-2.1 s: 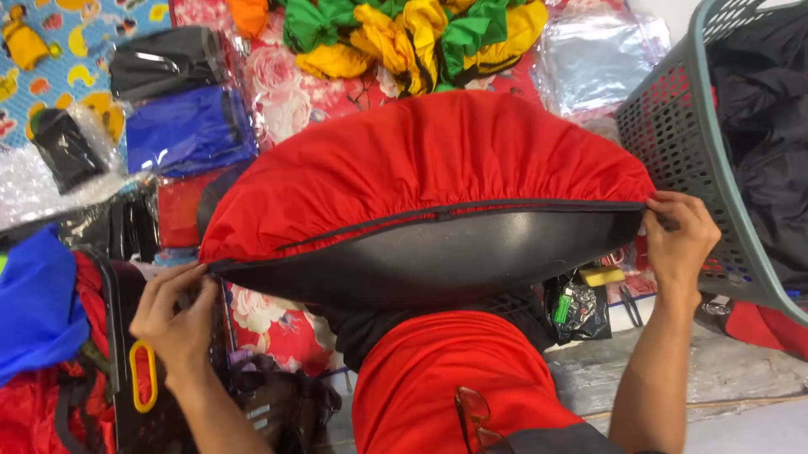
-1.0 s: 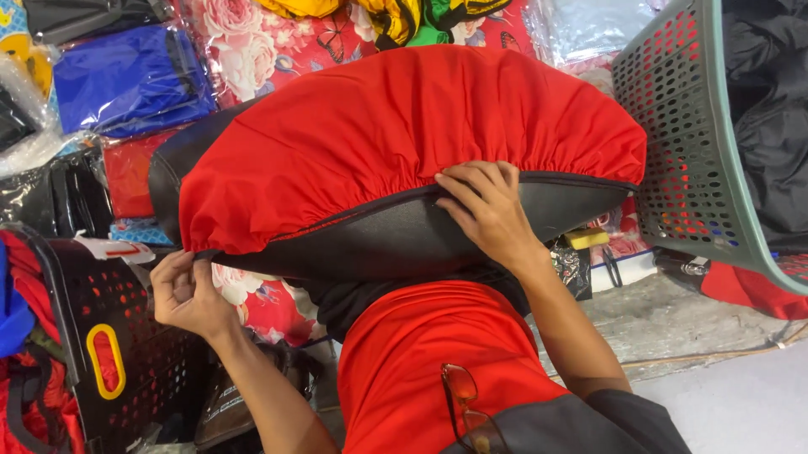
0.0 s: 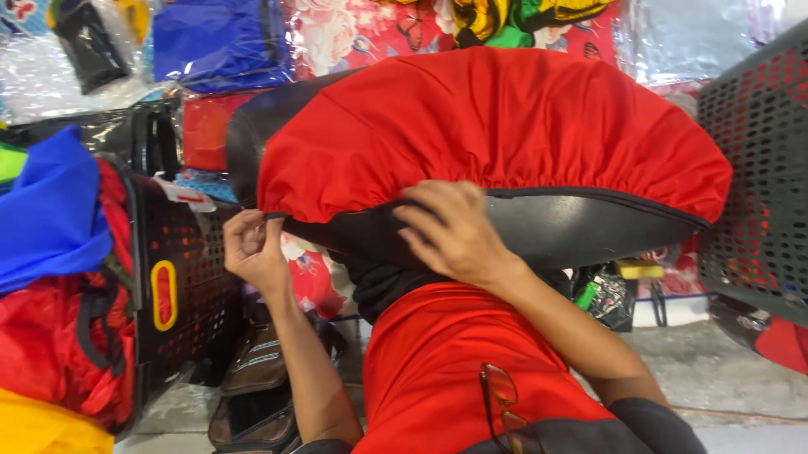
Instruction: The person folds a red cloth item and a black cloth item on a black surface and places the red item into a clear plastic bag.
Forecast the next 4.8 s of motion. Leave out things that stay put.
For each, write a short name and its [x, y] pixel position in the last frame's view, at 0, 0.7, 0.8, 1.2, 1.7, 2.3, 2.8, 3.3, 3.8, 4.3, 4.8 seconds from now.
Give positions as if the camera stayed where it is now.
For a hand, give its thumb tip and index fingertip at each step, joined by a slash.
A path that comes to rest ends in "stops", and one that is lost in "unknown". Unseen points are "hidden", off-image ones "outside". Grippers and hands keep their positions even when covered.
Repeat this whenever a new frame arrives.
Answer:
red elastic-edged seat cover: [490, 129] [475, 126] [478, 128] [491, 131] [546, 127] [557, 128] [581, 119] [568, 127] stops
left hand: [277, 213]/[258, 220] [266, 223]/[248, 220] [257, 237]/[262, 210] [283, 218]/[275, 216] [416, 179]/[413, 149] [462, 194]/[453, 182] [441, 166]/[458, 169] [444, 196]/[442, 193] [448, 202]/[448, 199] [409, 62]/[421, 38] [420, 43]/[422, 48]
right hand: [402, 228]/[396, 208] [334, 234]/[307, 194] [336, 233]/[306, 203] [344, 238]/[332, 189] [405, 210]/[445, 149] [550, 168]/[551, 184] [548, 154]/[562, 137] [560, 165]/[569, 161] [565, 184]/[575, 181] [566, 186]/[576, 181] [464, 218]/[462, 192]

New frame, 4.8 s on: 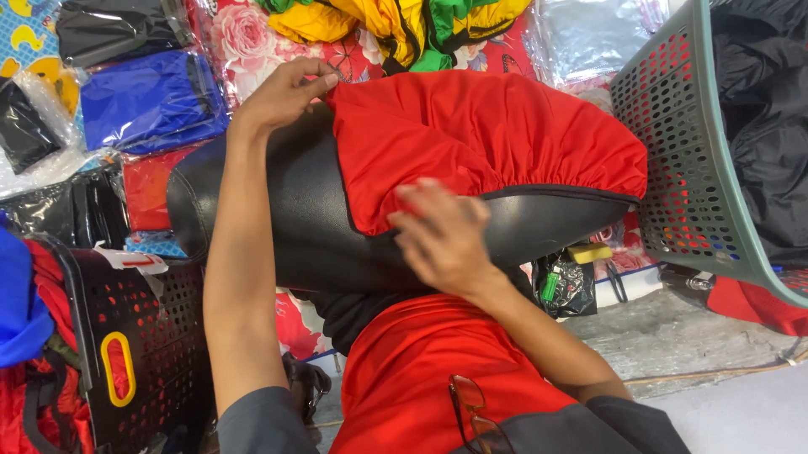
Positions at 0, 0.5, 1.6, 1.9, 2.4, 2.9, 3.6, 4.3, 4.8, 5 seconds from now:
red elastic-edged seat cover: [480, 139] [472, 143] [493, 144] [505, 141] [498, 142] [504, 141] [488, 142] stops
left hand: [334, 80]/[338, 84] [328, 56]/[335, 68] [397, 222]/[399, 210] [400, 214]/[396, 209] [392, 214]/[400, 214] [393, 221]/[397, 221] [352, 93]/[357, 85] [356, 69]/[356, 73] [361, 75]/[361, 79] [358, 65]/[359, 68]
right hand: [400, 236]/[392, 213] [362, 263]/[347, 220] [523, 197]/[517, 192] [532, 200]/[525, 193] [533, 191]/[527, 188] [426, 234]/[417, 223] [399, 225]/[384, 211] stops

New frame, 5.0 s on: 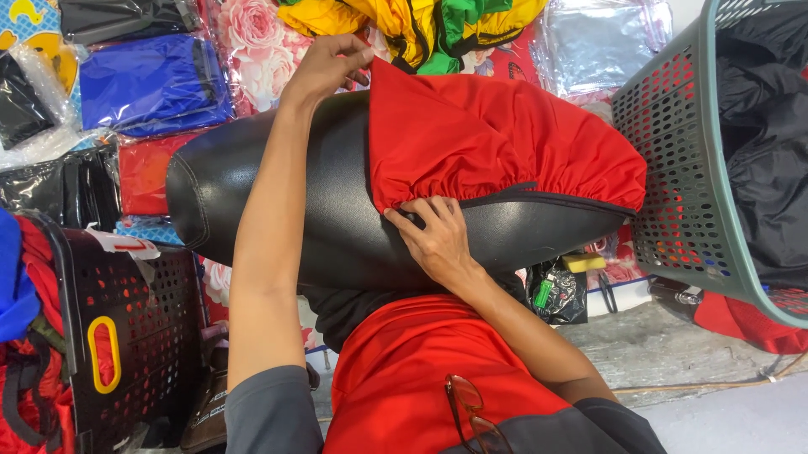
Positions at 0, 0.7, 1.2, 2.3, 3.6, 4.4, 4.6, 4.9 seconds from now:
red elastic-edged seat cover: [492, 141] [488, 141] [487, 149] [495, 153] [502, 153] [454, 147] [454, 141] [456, 140]
left hand: [370, 55]/[371, 58] [358, 41]/[353, 33] [413, 28]/[410, 10] [546, 207]/[551, 195] [543, 234]/[537, 204] [541, 254]/[529, 217] [488, 287]/[481, 288] [416, 234]/[416, 218]
right hand: [400, 219]/[387, 208] [418, 230]/[409, 223] [655, 216]/[648, 235] [653, 219]/[646, 223] [653, 206]/[657, 217] [414, 213]/[419, 199] [414, 218]/[403, 198] [404, 208]/[419, 215]

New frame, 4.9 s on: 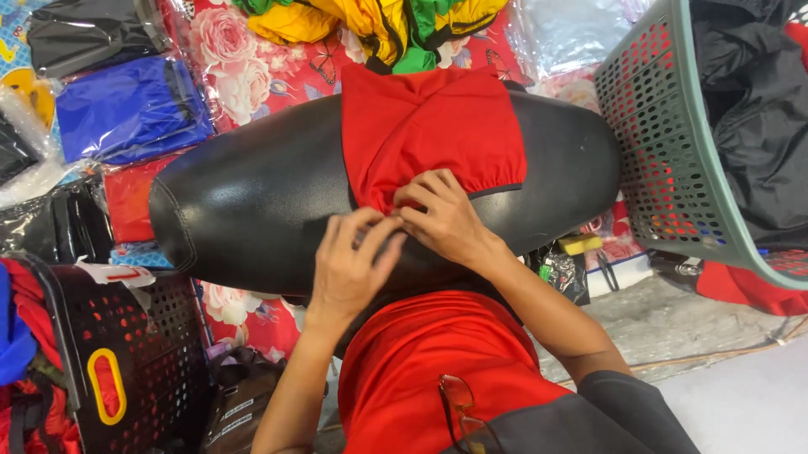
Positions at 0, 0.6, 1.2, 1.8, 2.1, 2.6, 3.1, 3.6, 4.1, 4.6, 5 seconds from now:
red elastic-edged seat cover: [432, 135] [427, 141] [435, 141] [429, 143] [394, 168] [385, 189] stops
left hand: [402, 234]/[400, 217] [383, 220]/[385, 217] [383, 227]/[385, 224] [403, 233]/[378, 227] [449, 270]/[444, 268] [507, 273]/[501, 220] [313, 159]/[282, 118] [292, 137]/[290, 126] [279, 141]/[285, 124] [277, 142]/[270, 121] [284, 141]/[290, 127]
right hand: [387, 209]/[404, 215] [500, 189]/[496, 185] [486, 201]/[492, 192] [489, 196]/[491, 186] [482, 160]/[477, 153] [450, 120]/[435, 122] [392, 224]/[399, 182] [417, 210]/[421, 214] [405, 224]/[417, 210] [496, 209]/[502, 199] [490, 221]/[493, 213]

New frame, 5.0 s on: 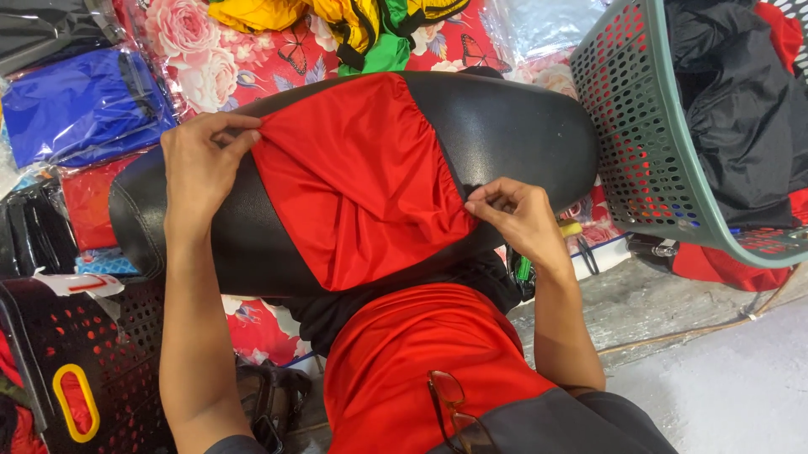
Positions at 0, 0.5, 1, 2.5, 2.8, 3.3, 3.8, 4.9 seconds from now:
red elastic-edged seat cover: [366, 179] [360, 179] [353, 171] [363, 171] [364, 169] [362, 170] [350, 172] [377, 195]
left hand: [252, 138]/[258, 123] [234, 126]/[237, 110] [415, 230]/[437, 215] [423, 245]/[433, 224] [423, 244]/[433, 226] [423, 246]/[431, 227] [446, 248]/[455, 218] [415, 227]/[413, 215]
right hand: [471, 211]/[474, 203] [467, 215]/[464, 200] [460, 215]/[447, 209] [491, 183]/[456, 177] [471, 190]/[440, 185] [471, 209]/[439, 191] [473, 217]/[451, 194] [491, 227]/[456, 211]

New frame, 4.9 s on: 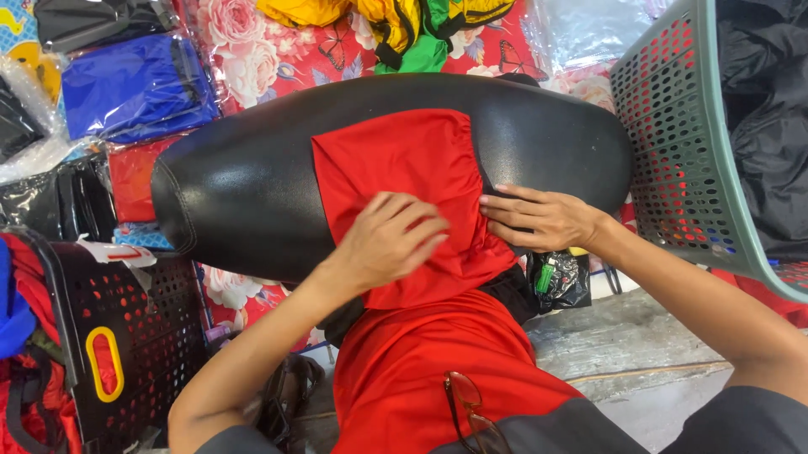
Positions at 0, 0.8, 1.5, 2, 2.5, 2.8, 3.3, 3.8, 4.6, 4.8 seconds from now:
red elastic-edged seat cover: [410, 199] [409, 198] [403, 162] [408, 155] [411, 157] [408, 153] [404, 153] [409, 152] [398, 151] [394, 155]
left hand: [445, 235]/[444, 222] [385, 250]/[389, 230] [317, 141]/[320, 129] [307, 101]/[305, 97] [345, 122]/[314, 109] [340, 119]/[324, 97] [341, 130]/[327, 103] [350, 180]/[316, 123] [440, 181]/[443, 159] [476, 182]/[480, 134]
right hand: [520, 244]/[486, 223] [510, 221]/[490, 187] [485, 131]/[478, 140] [495, 131]/[487, 125] [499, 135]/[487, 123] [500, 135]/[486, 123] [495, 136]/[506, 110] [501, 123]/[514, 118] [484, 120]/[503, 121] [488, 123]/[496, 123]

